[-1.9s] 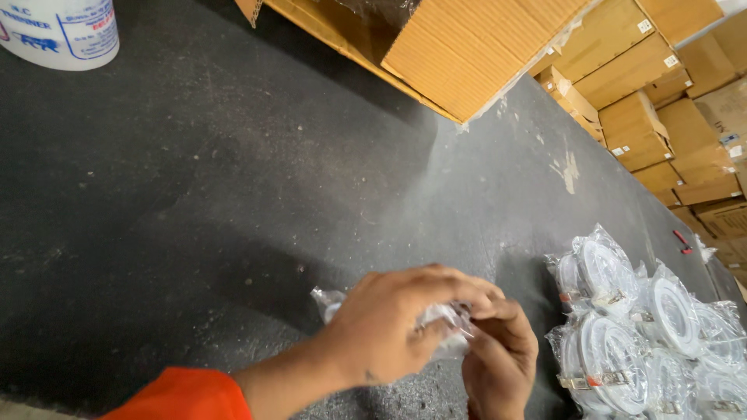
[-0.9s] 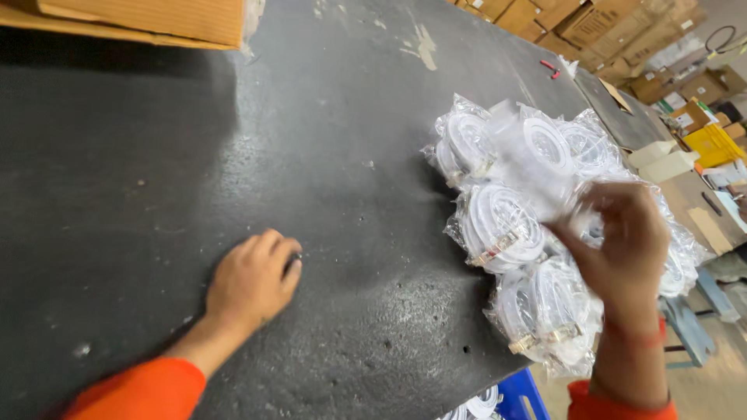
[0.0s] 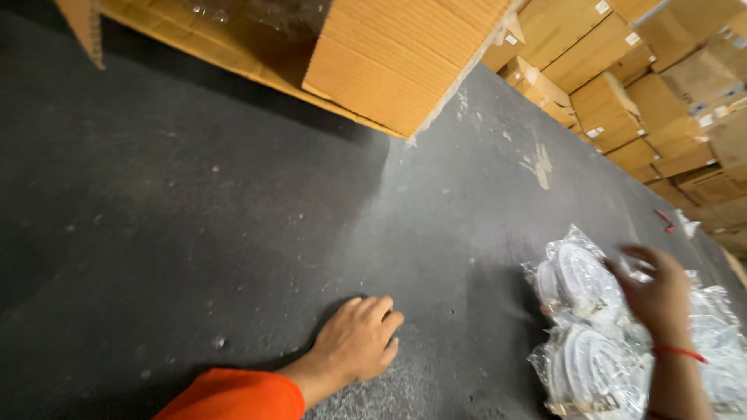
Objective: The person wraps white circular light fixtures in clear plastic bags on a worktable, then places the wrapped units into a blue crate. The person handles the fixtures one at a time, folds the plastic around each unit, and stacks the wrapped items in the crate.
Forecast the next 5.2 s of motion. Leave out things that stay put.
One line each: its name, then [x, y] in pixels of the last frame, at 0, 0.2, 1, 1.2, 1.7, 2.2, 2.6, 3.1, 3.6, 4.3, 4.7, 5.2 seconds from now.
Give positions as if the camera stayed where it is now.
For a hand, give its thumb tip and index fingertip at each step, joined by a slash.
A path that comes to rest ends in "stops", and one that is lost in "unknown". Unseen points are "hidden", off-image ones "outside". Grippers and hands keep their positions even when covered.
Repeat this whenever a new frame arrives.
clear plastic bag: hidden hidden hidden hidden [352, 216] [388, 417] outside [480, 394] outside stops
left hand: [396, 342]/[396, 325] [382, 314]/[383, 302] [350, 270]/[343, 265] [338, 283]/[330, 277] [306, 297]/[253, 203] [387, 338]/[382, 324] outside outside outside outside outside outside
right hand: [604, 262]/[625, 251] [487, 229]/[497, 208] outside outside [409, 262]/[411, 247] outside outside outside outside outside outside outside

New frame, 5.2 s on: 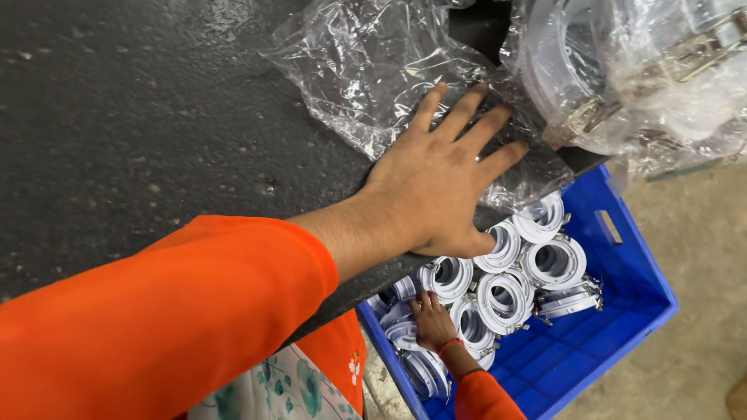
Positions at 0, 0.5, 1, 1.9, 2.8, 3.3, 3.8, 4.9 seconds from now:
clear plastic bag: [403, 91] [412, 88] [420, 86] [414, 72] outside outside outside outside
white ring light fixture with clips: hidden hidden hidden [473, 385] [81, 130] outside outside outside
white ring light fixture with clips: hidden hidden hidden [502, 347] [233, 107] [122, 138] [287, 6] outside
left hand: [488, 244]/[519, 140] [493, 241]/[529, 137] [497, 241]/[532, 137] [506, 223]/[528, 147] outside outside outside outside
right hand: [419, 327]/[409, 301] [411, 338]/[401, 309] [429, 349]/[418, 315] [505, 395]/[525, 358] [238, 132]/[221, 115] [80, 146]/[90, 122] [270, 16]/[245, 8] outside

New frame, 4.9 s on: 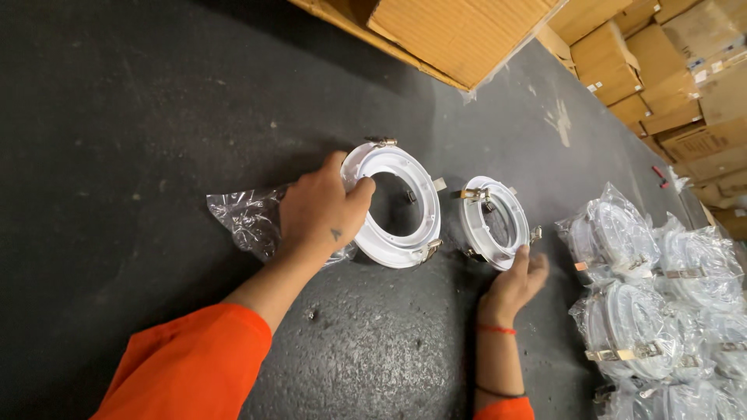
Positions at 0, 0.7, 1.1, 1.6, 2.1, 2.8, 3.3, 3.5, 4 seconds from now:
clear plastic bag: [266, 222] [263, 211] [270, 206] [271, 203] [261, 202] [528, 399] [535, 414] outside outside
white ring light fixture with clips: [393, 204] [412, 164] [425, 143] [376, 151] stops
left hand: [369, 181]/[348, 169] [363, 149]/[349, 167] [364, 187]/[349, 185] [363, 191]/[349, 188] [370, 212]/[359, 202] outside outside outside outside
right hand: [529, 247]/[538, 245] [408, 215]/[426, 188] [389, 186]/[415, 161] [411, 257]/[442, 225] outside outside outside outside outside

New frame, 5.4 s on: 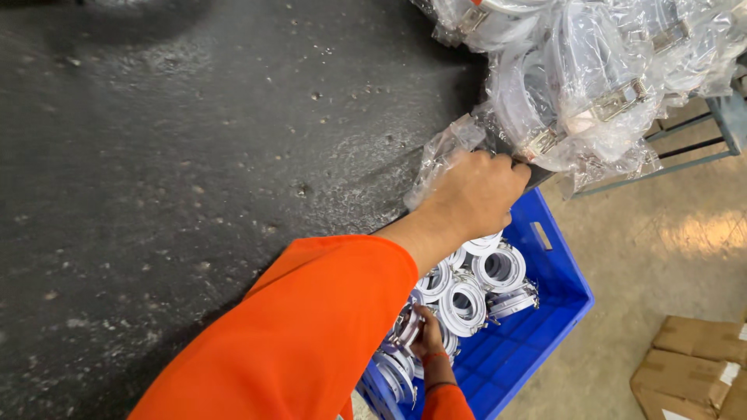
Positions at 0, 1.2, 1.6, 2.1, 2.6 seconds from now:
clear plastic bag: [444, 161] [359, 181] [395, 201] [394, 196] [393, 190]
white ring light fixture with clips: [405, 323] outside outside outside outside
left hand: [505, 211]/[510, 185] [414, 247]/[407, 234] [438, 244]/[433, 234] unknown
right hand: [414, 296]/[407, 299] outside outside outside outside

